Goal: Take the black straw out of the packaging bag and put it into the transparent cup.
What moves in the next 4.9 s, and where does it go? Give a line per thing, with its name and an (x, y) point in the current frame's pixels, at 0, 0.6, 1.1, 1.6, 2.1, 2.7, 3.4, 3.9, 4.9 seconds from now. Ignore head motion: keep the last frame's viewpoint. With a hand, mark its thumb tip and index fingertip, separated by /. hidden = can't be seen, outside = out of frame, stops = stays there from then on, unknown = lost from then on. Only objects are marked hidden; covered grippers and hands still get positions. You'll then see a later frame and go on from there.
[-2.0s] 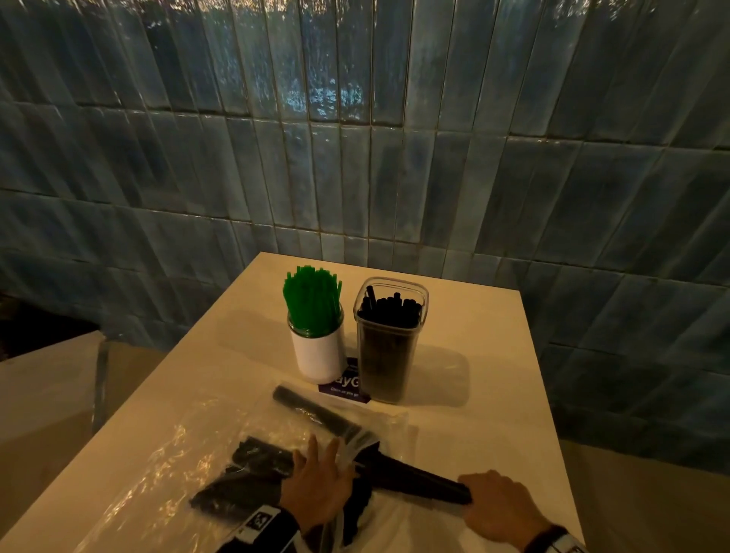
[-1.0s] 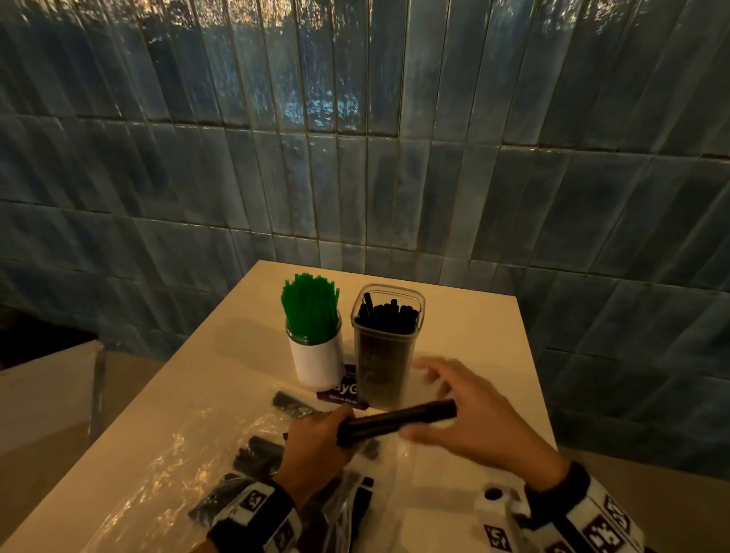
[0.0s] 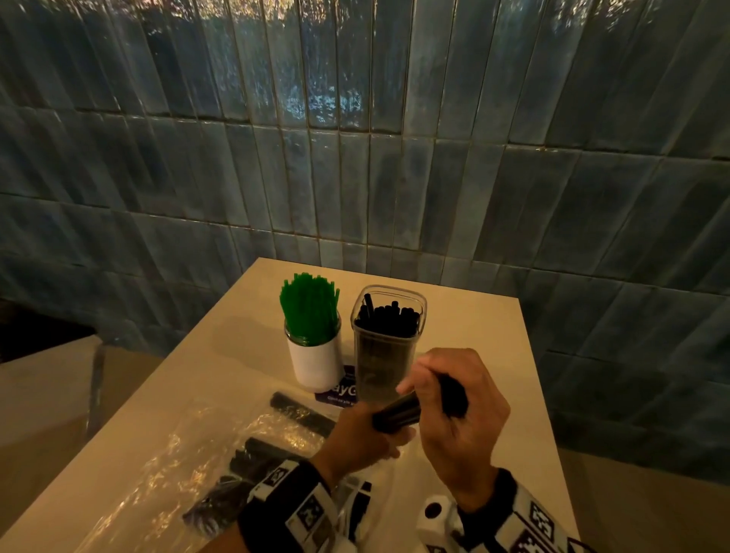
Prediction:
bunch of black straws: (405, 412) (554, 265) (460, 287) (389, 350) hidden hidden hidden hidden hidden
bunch of black straws: (308, 417) (308, 417) (308, 417) (308, 417) (308, 417) (308, 417) (308, 417) (308, 417) (352, 460)
clear plastic packaging bag: (240, 483) (240, 483) (240, 483) (240, 483) (240, 483) (240, 483) (240, 483) (255, 500) (249, 498)
left hand: (408, 433)/(410, 424) (420, 339)/(394, 288) (411, 392)/(394, 340) (416, 394)/(375, 330) (403, 370)/(350, 309) (403, 355)/(356, 288) (386, 511)/(346, 440) (350, 478)/(352, 447) (350, 471)/(351, 443)
right hand: (423, 367)/(419, 356) (667, 194)/(662, 201) (524, 216)/(520, 211) (388, 322)/(382, 326) (365, 353)/(362, 323) (377, 344)/(384, 310) (393, 336)/(403, 301) (379, 495)/(360, 471) (361, 493)/(375, 476)

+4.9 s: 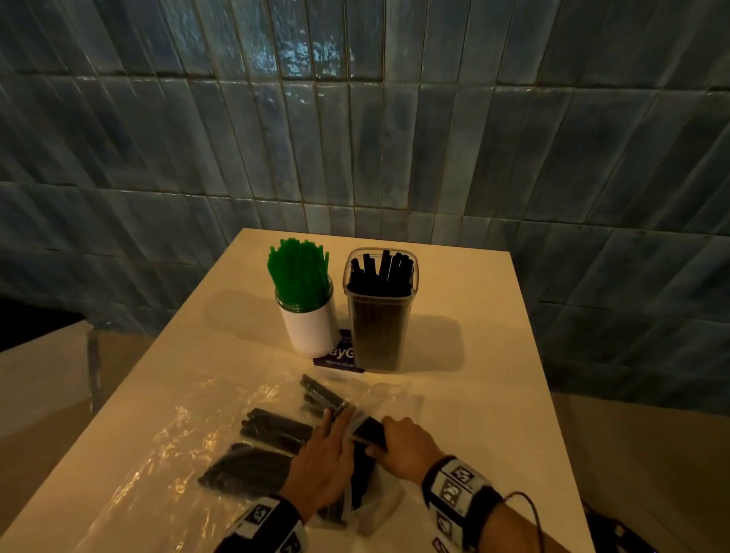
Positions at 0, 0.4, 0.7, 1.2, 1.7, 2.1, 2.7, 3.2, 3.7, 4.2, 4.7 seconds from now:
bunch of black straws: (351, 416) (453, 454) (462, 434) (379, 418) (396, 378) (443, 309) (534, 242) (490, 244) (463, 256) (391, 241) (386, 294)
transparent cup: (380, 310) (380, 310) (380, 310) (380, 310) (380, 310) (380, 310) (384, 304) (383, 327) stops
clear plastic packaging bag: (251, 462) (251, 458) (253, 409) stops
left hand: (353, 428)/(352, 402) (360, 429)/(350, 410) (405, 449)/(355, 369) (383, 397)/(362, 419) (420, 388)/(417, 369) (443, 339)/(437, 308) (418, 306)/(405, 245) (415, 360)/(397, 316) (414, 377)/(392, 324) (417, 372)/(400, 333) (418, 353)/(369, 289)
right hand: (365, 447)/(378, 431) (470, 505)/(480, 489) (474, 487)/(492, 477) (392, 437)/(404, 409) (407, 355)/(430, 317) (468, 272)/(497, 253) (592, 214)/(645, 198) (549, 210)/(594, 188) (501, 215)/(538, 182) (396, 196)/(395, 158) (372, 279)/(368, 262)

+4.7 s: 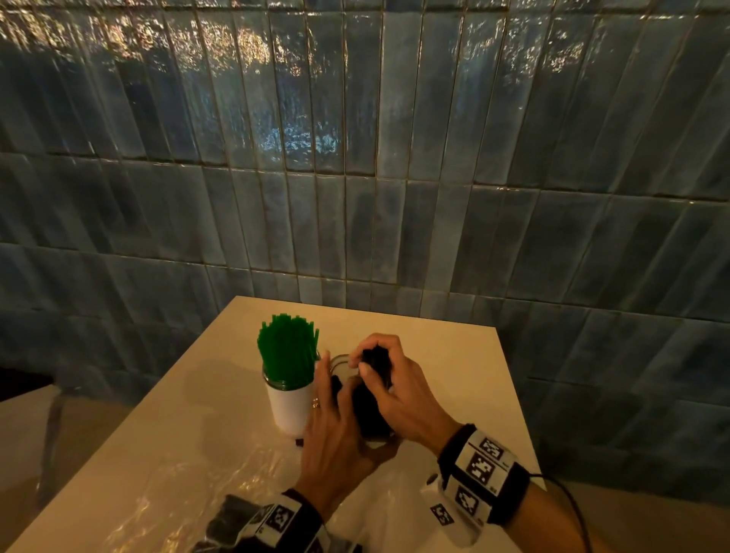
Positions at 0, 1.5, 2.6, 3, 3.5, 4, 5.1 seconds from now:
bunch of black straws: hidden hidden hidden (314, 520) outside (461, 508) (420, 482)
transparent cup: (366, 410) (366, 391) stops
clear plastic packaging bag: (226, 511) (226, 511) outside outside outside (218, 497) (218, 497)
left hand: (404, 440)/(356, 370) (365, 460)/(332, 408) outside/(321, 552) outside/(324, 519) outside/(324, 524) outside/(326, 482) (438, 505)/(437, 482)
right hand: (359, 363)/(355, 347) (353, 380)/(354, 342) outside/(329, 546) outside/(361, 544) outside outside (455, 422)/(438, 408)

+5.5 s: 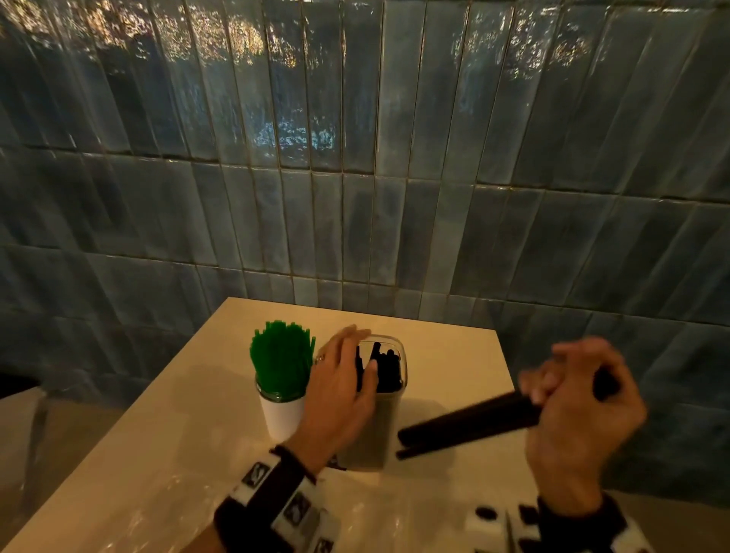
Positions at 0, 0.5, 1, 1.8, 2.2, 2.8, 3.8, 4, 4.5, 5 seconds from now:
bunch of black straws: (502, 415) (454, 310) (456, 341) (453, 347) (384, 383) hidden hidden hidden hidden hidden
transparent cup: (372, 402) (371, 405) (370, 417) (373, 411) (373, 415) (369, 417) (366, 409) stops
clear plastic packaging bag: (200, 519) (200, 519) (200, 519) (200, 519) (200, 519) (200, 519) (200, 519) (200, 519) (200, 519) outside
left hand: (381, 356)/(377, 327) (404, 412)/(375, 355) (406, 473)/(373, 406) (408, 456)/(375, 387) (412, 459)/(378, 388) (418, 448)/(347, 361) (401, 432)/(333, 351) (398, 418)/(340, 346) outside/(309, 532) outside
right hand: (588, 329)/(561, 350) (524, 223)/(494, 241) (537, 260)/(505, 275) (515, 281)/(512, 287) (370, 347)/(359, 340) (365, 373)/(365, 336) (372, 418)/(374, 366) (374, 439)/(373, 383) (366, 431)/(366, 384) outside

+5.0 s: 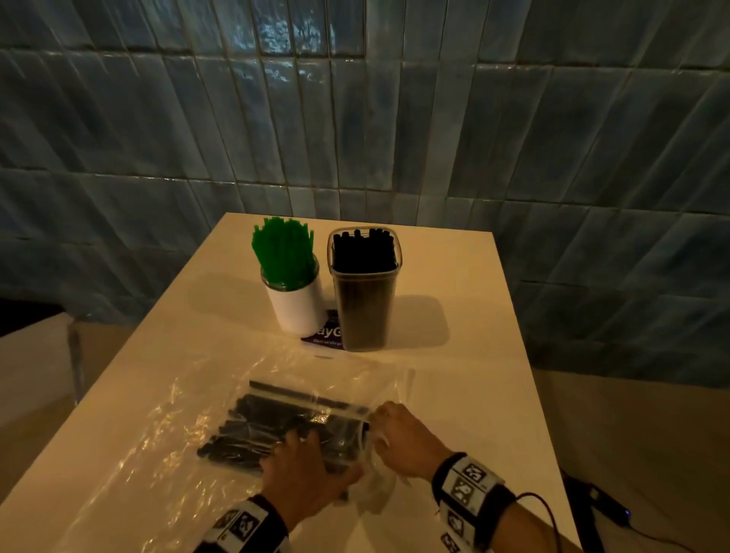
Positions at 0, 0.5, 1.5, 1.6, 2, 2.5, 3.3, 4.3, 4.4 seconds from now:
bunch of black straws: hidden (302, 406) (366, 420) (387, 426) (457, 397) (373, 381) (409, 304) (447, 178) (422, 180)
clear plastic packaging bag: (249, 439) (246, 440) (245, 435) (241, 435) (221, 402) stops
left hand: (368, 464)/(316, 435) (368, 452)/(330, 438) (373, 463)/(339, 389) (369, 460)/(339, 393) (374, 458)/(338, 373) (366, 385)/(360, 379) (417, 349)/(408, 319) (395, 331)/(382, 278) (395, 335)/(383, 281)
right hand: (377, 437)/(371, 429) (344, 440)/(355, 435) (394, 448)/(419, 435) (416, 454)/(438, 443) (488, 432)/(498, 433) (390, 381)/(393, 353) (408, 268)/(419, 252) (483, 126)/(494, 115) (445, 127)/(457, 110)

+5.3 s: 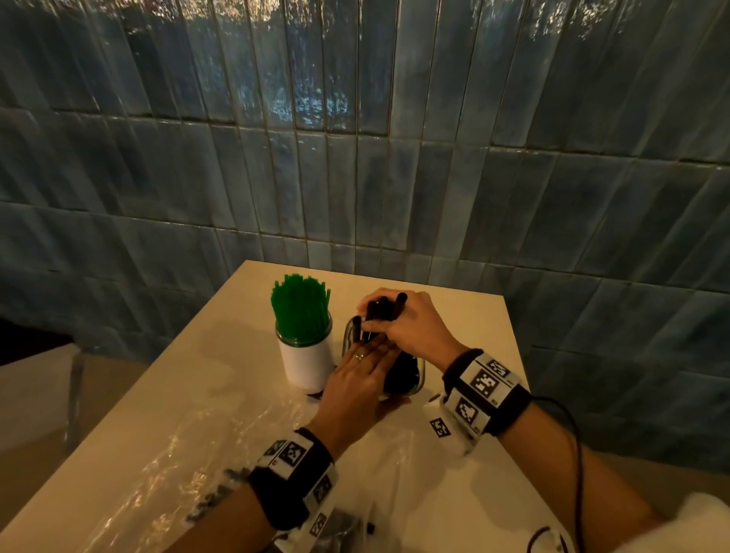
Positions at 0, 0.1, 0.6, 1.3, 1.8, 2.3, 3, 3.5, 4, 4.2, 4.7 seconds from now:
bunch of black straws: (380, 314) (380, 313) (365, 325) hidden hidden hidden hidden hidden hidden hidden hidden
bunch of black straws: hidden hidden hidden hidden hidden hidden (289, 501) (289, 501) (286, 509) (291, 502) (445, 500)
transparent cup: (388, 363) (386, 363) (378, 357) (372, 359) (378, 357) (372, 359) (377, 349) stops
clear plastic packaging bag: (228, 479) (228, 479) (228, 479) (228, 479) (228, 479) (228, 479) (228, 479) (250, 525) (244, 534) (244, 540) (242, 535)
left hand: (406, 407)/(397, 350) (406, 407)/(396, 350) (402, 402)/(390, 344) (394, 389)/(350, 339) (394, 387)/(361, 310) (387, 385)/(348, 308) outside/(323, 519) outside outside outside outside/(328, 534)
right hand: (359, 324)/(355, 306) (358, 320)/(357, 286) (372, 314)/(367, 284) (376, 332)/(364, 315) (350, 355)/(349, 301) (366, 355)/(364, 315) (379, 333)/(378, 312) (367, 532)/(359, 506) outside/(334, 522) (334, 547)/(342, 531) (497, 520)/(490, 507)

